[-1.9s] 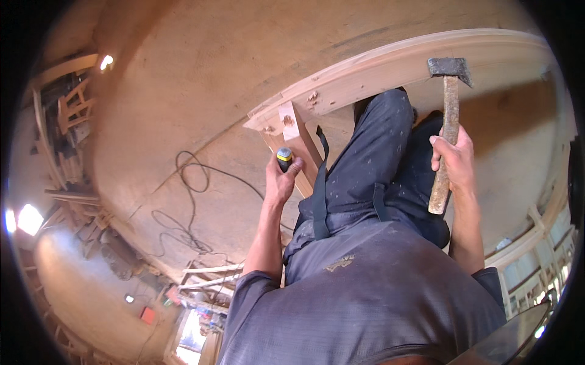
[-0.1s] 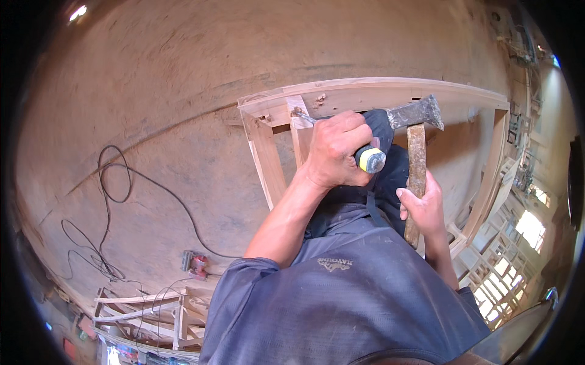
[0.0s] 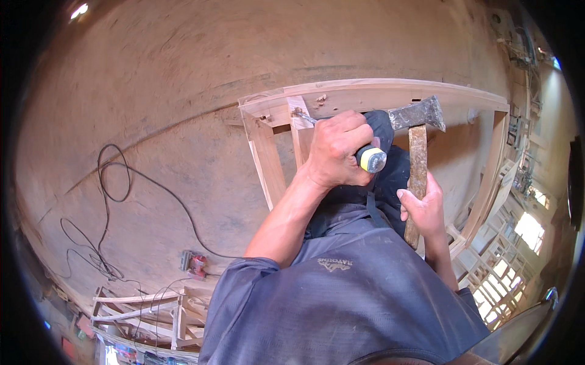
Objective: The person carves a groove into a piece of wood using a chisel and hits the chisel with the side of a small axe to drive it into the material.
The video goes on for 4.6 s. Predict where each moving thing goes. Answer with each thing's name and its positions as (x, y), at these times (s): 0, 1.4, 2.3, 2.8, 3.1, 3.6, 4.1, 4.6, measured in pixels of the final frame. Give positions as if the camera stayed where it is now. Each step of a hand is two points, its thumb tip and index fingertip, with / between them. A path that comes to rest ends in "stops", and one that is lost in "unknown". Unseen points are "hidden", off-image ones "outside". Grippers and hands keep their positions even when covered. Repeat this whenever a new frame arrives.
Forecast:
chisel with black and yellow handle: (352, 149) (338, 116) (262, 123) (298, 138) (349, 155) (349, 131) (337, 113) (330, 123)
small axe with wooden handle: (418, 156) (455, 149) (405, 155) (404, 153) (462, 192) (465, 220) (526, 188) (454, 145)
left hand: (372, 142)/(361, 146) (364, 120)/(352, 121) (268, 109)/(260, 119) (328, 124)/(315, 129) (370, 150)/(359, 153) (370, 122)/(357, 129) (364, 106)/(349, 111) (348, 111)/(338, 117)
right hand: (401, 190)/(405, 175) (420, 181)/(429, 176) (392, 187)/(398, 186) (393, 188)/(398, 186) (412, 200)/(420, 203) (416, 212)/(422, 217) (466, 205)/(466, 204) (411, 184)/(421, 178)

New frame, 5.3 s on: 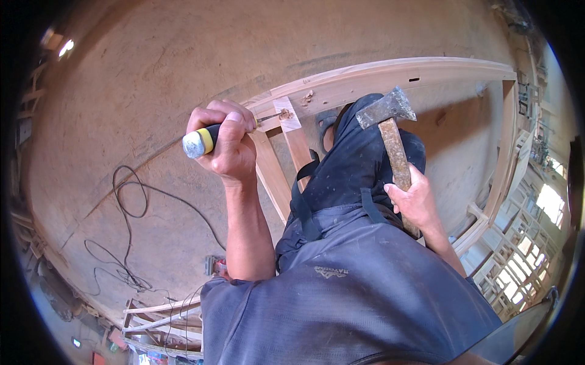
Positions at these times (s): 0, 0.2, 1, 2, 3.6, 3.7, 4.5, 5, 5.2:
chisel with black and yellow handle: (227, 131) (236, 128) (286, 104) (226, 153) (331, 115) (330, 117) (232, 123) (348, 109) (330, 97)
small axe with wooden handle: (395, 149) (394, 148) (334, 110) (388, 151) (566, 204) (561, 219) (407, 142) (455, 120) (545, 167)
left hand: (233, 117)/(228, 127) (243, 114)/(237, 122) (321, 81)/(308, 93) (246, 130)/(235, 135) (356, 96)/(346, 107) (354, 99)/(344, 112) (252, 97)/(247, 117) (362, 103)/(354, 104) (344, 87)/(339, 89)
right hand: (389, 185)/(396, 183) (389, 184)/(396, 182) (387, 142)/(397, 138) (381, 185)/(384, 179) unknown

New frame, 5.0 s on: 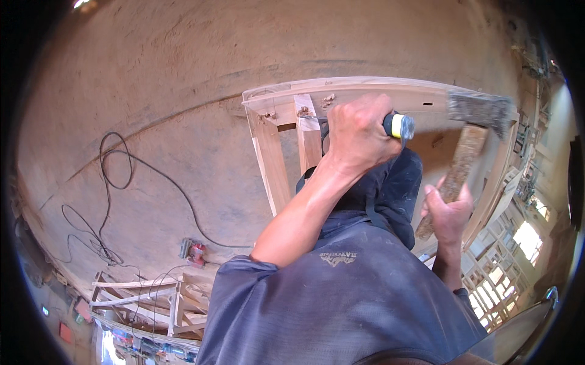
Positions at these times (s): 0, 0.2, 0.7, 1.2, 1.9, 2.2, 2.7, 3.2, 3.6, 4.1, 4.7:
chisel with black and yellow handle: (377, 124) (363, 109) (351, 121) (225, 109) (321, 143) (331, 126) (325, 115) (245, 130) (261, 108) (275, 124) (341, 134)
small axe with wooden handle: (465, 155) (536, 214) (444, 163) (422, 173) (480, 161) (527, 290) (388, 140) (402, 183) (395, 175) (390, 179) (400, 156)
left hand: (390, 121)/(384, 121) (379, 102)/(374, 104) (373, 113)/(363, 118) (250, 85)/(240, 105) (346, 120)/(337, 132) (351, 113)/(341, 125) (363, 117)/(353, 116) (278, 101)/(267, 109) (255, 77)/(253, 93) (278, 94)/(278, 104) (377, 136)/(360, 127)
right hand: (428, 186)/(437, 185) (519, 190)/(518, 193) (420, 194)/(427, 191) (399, 209)/(406, 208) (439, 193)/(444, 194) (529, 267)/(527, 264) (408, 189)/(417, 177) (393, 215)/(395, 207) (390, 208)/(392, 200) (388, 213)/(392, 204) (409, 199)/(421, 191)

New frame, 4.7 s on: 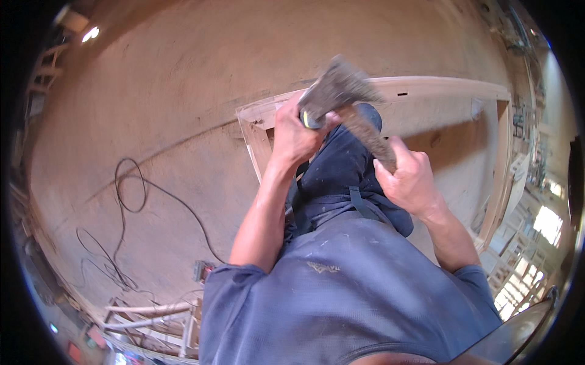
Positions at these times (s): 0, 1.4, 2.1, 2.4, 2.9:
chisel with black and yellow handle: (306, 119) (261, 127) (238, 113) (254, 101) (294, 100)
small axe with wooden handle: (358, 125) (389, 138) (386, 160) (376, 160) (341, 102)
left hand: (336, 114)/(321, 110) (281, 105)/(277, 116) (243, 94)/(238, 104) (264, 81)/(262, 92) (307, 83)/(298, 96)
right hand: (379, 164)/(387, 152) (386, 176)/(397, 168) (382, 194)/(388, 187) (378, 191)/(386, 184) (385, 147)/(392, 131)

